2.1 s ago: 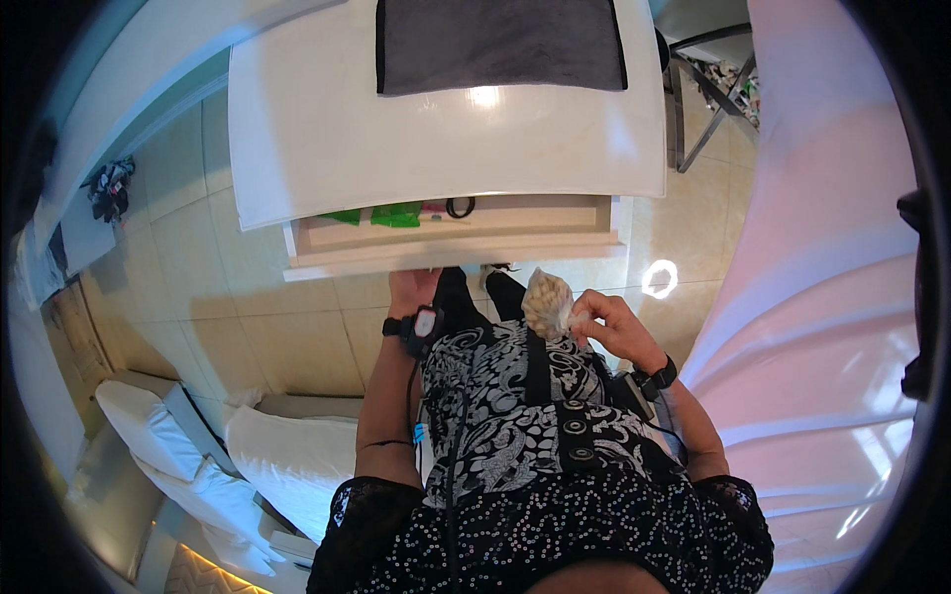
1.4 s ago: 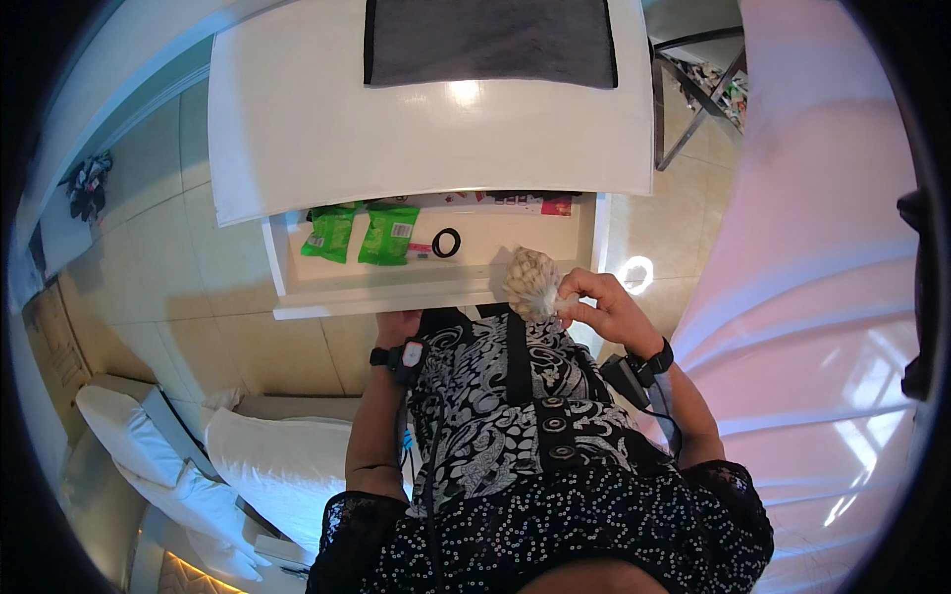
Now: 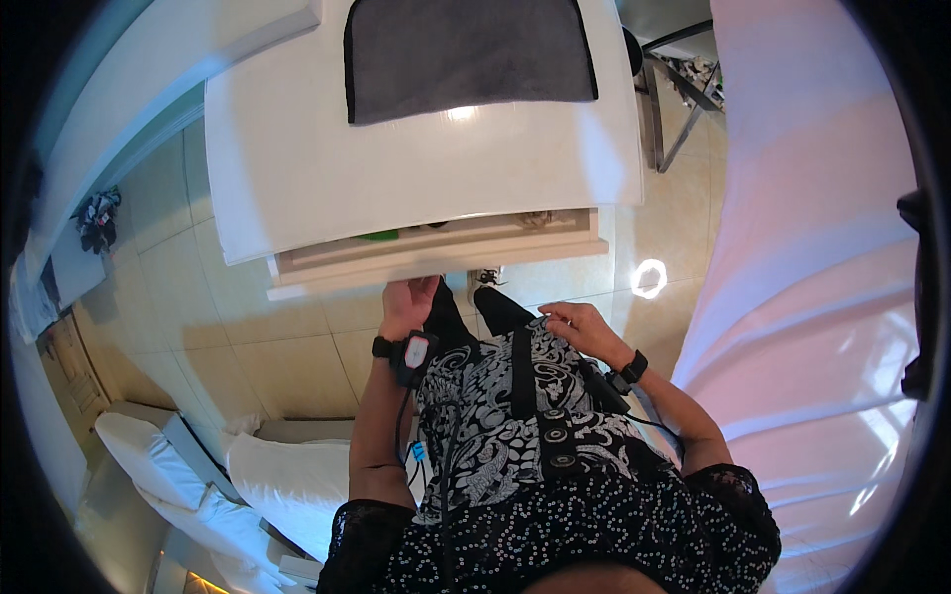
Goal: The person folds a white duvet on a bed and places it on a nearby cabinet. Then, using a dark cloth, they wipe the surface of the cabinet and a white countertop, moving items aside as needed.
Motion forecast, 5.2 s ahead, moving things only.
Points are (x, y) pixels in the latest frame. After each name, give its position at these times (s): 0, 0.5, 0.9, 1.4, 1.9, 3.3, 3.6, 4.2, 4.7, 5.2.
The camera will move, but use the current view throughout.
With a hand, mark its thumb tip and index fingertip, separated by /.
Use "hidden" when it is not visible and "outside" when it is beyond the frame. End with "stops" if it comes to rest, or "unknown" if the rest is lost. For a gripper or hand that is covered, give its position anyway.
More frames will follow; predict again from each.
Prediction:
dark gray cloth: (470, 53) (470, 53) (457, 43) (491, 49) outside outside outside outside (489, 128) outside
left hand: (402, 258)/(413, 252) (418, 239)/(432, 231) (394, 63)/(383, 34) (481, 100)/(460, 49) (535, 29)/outside (399, 14)/(398, 12) (321, 115)/(322, 109) (326, 115)/(325, 109) (328, 106)/(327, 100) (334, 104)/(333, 98)
right hand: (547, 325)/(542, 311) (577, 275)/(568, 267) (541, 65)/(560, 37) (527, 50)/(535, 6) outside outside outside outside (494, 166)/(466, 146) outside

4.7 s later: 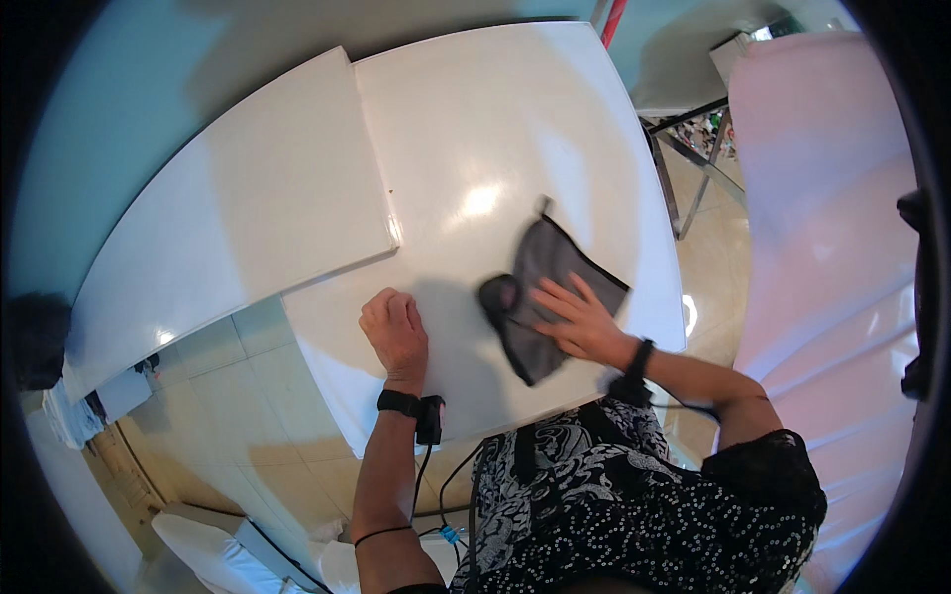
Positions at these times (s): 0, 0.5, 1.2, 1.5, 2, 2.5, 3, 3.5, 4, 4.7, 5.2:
dark gray cloth: (550, 297) (502, 122) (586, 299) (593, 231) (529, 352) (711, 190) (434, 270) (538, 68) (432, 55) (497, 8) (502, 253)
left hand: (409, 302)/(409, 299) (418, 304)/(417, 301) (391, 308)/(391, 308) (381, 305)/(380, 303) (349, 305)/(346, 304) (358, 307)/(356, 303) (374, 292)/(382, 290) (400, 299)/(398, 297) (413, 306)/(414, 303) (410, 307)/(409, 302) (402, 306)/(401, 300)
right hand: (561, 336)/(539, 328) (473, 147)/(475, 117) (591, 348)/(580, 328) (567, 287)/(570, 245) (547, 398)/(538, 391) (726, 214)/(722, 199) (442, 317)/(429, 303) (525, 93)/(519, 67) (389, 108)/(392, 66) (482, 34)/(489, 32) (546, 308)/(544, 296)

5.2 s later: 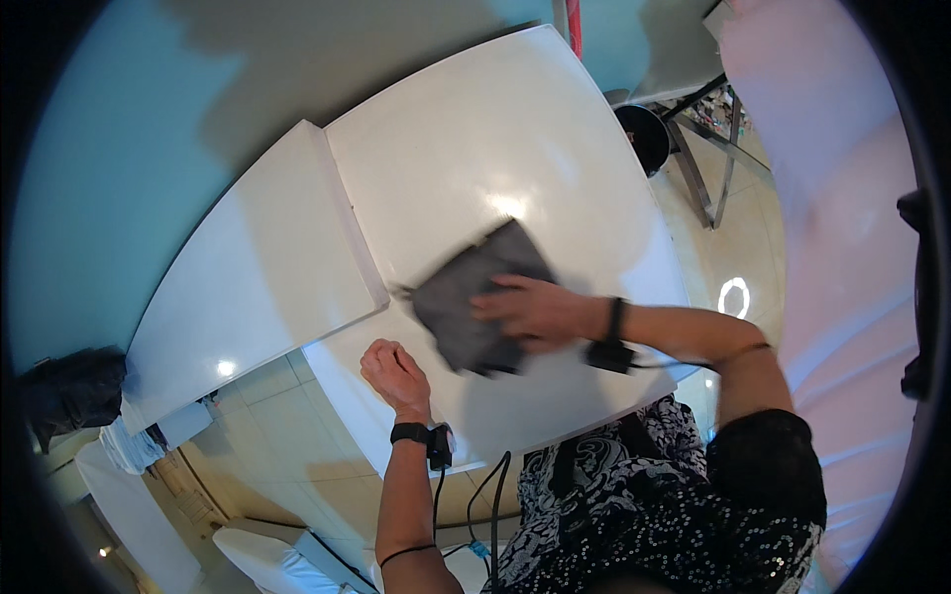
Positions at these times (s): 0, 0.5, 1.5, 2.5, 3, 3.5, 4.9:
dark gray cloth: (478, 297) (470, 116) (667, 137) (663, 178) (490, 312) (611, 228) (599, 237)
left hand: (400, 350)/(398, 345) (401, 346)/(399, 342) (401, 343)/(398, 341) (397, 344)/(396, 342) (393, 347)/(391, 342) (396, 339)/(393, 336) (408, 205)/(399, 207)
right hand: (524, 342)/(520, 332) (501, 155)/(499, 135) (675, 157)/(663, 142) (700, 203)/(686, 191) (524, 361)/(506, 349) (626, 281)/(613, 261) (606, 296)/(599, 270)

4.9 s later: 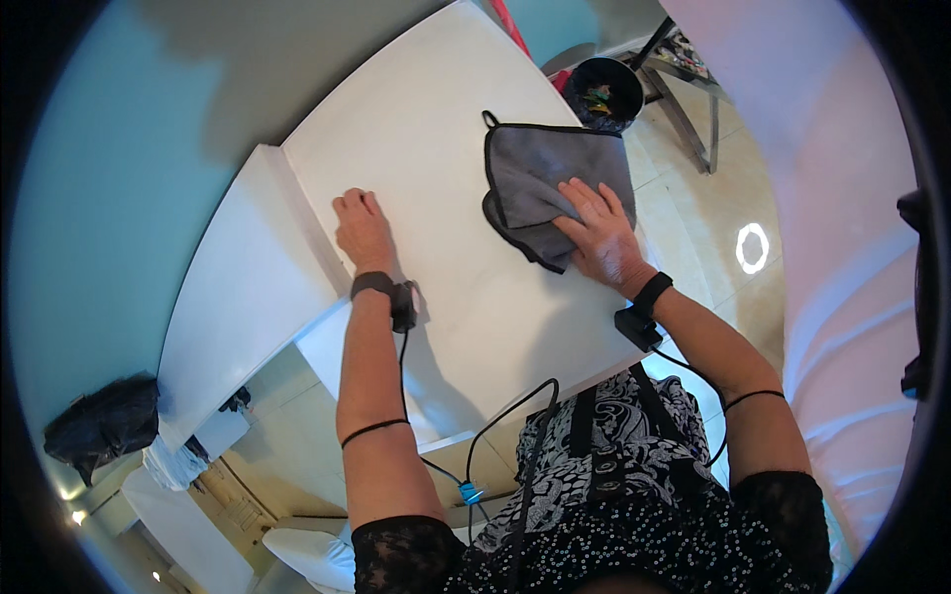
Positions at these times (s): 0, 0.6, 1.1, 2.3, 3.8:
dark gray cloth: (554, 187) (554, 187) (514, 134) (513, 84) (431, 357)
left hand: (369, 193)/(363, 196) (378, 369)/(358, 358) (383, 405)/(356, 397) (382, 407)/(356, 398) (394, 403)/(389, 402)
right hand: (579, 248)/(562, 221) (581, 246)/(559, 221) (528, 204)/(506, 168) (513, 144)/(510, 104) (512, 321)/(500, 294)

